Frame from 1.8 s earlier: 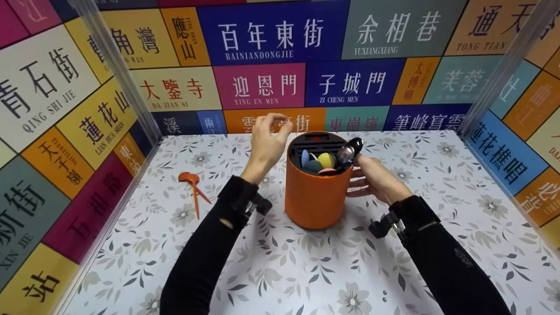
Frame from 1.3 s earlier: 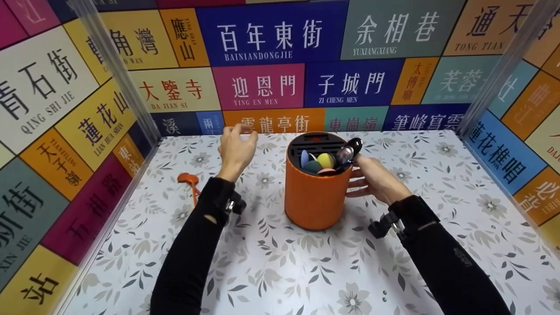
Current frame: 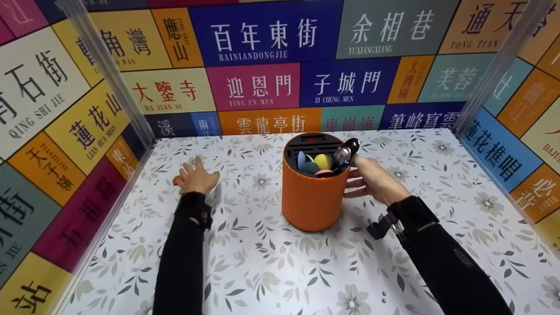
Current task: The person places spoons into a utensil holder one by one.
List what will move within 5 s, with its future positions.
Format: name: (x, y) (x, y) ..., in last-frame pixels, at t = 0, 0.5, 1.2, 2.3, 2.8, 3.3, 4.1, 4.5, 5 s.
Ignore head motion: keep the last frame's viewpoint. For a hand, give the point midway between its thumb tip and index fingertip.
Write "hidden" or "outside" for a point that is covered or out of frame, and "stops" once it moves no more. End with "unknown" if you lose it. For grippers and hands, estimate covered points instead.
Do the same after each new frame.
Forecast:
orange long-handled spoon: hidden hidden hidden hidden hidden (242, 221) (258, 179) (257, 158) (259, 131)
left hand: (213, 160) (211, 178) (209, 180) (232, 173) (248, 172) (270, 176) (267, 151) (259, 126) (257, 95)

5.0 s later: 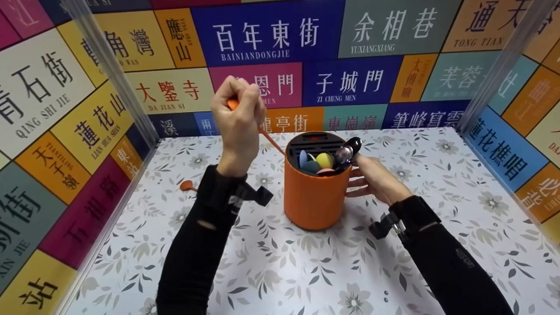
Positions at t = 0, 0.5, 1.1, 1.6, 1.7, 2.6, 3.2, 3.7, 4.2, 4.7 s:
orange long-handled spoon: (260, 129) (288, 148) (302, 152) (308, 158) stops
left hand: (258, 94) (288, 114) (307, 133) (305, 119) (301, 116) (270, 125) (226, 128) (197, 151) (192, 167) (200, 178)

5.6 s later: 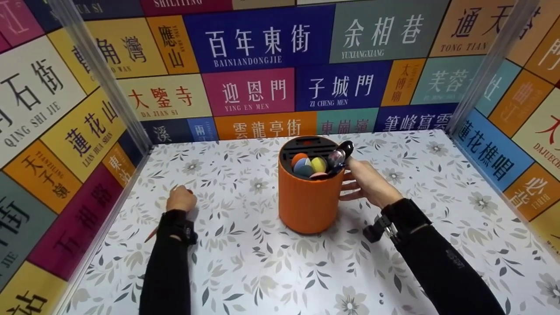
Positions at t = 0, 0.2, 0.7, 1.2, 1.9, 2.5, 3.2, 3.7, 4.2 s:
orange long-handled spoon: (162, 223) (162, 222) (174, 208) (190, 201) (224, 188) (242, 183) (258, 169) (263, 148) (281, 157)
left hand: (196, 192) (199, 193) (205, 180) (223, 169) (239, 163) (255, 159) (261, 142) (261, 123) (283, 130)

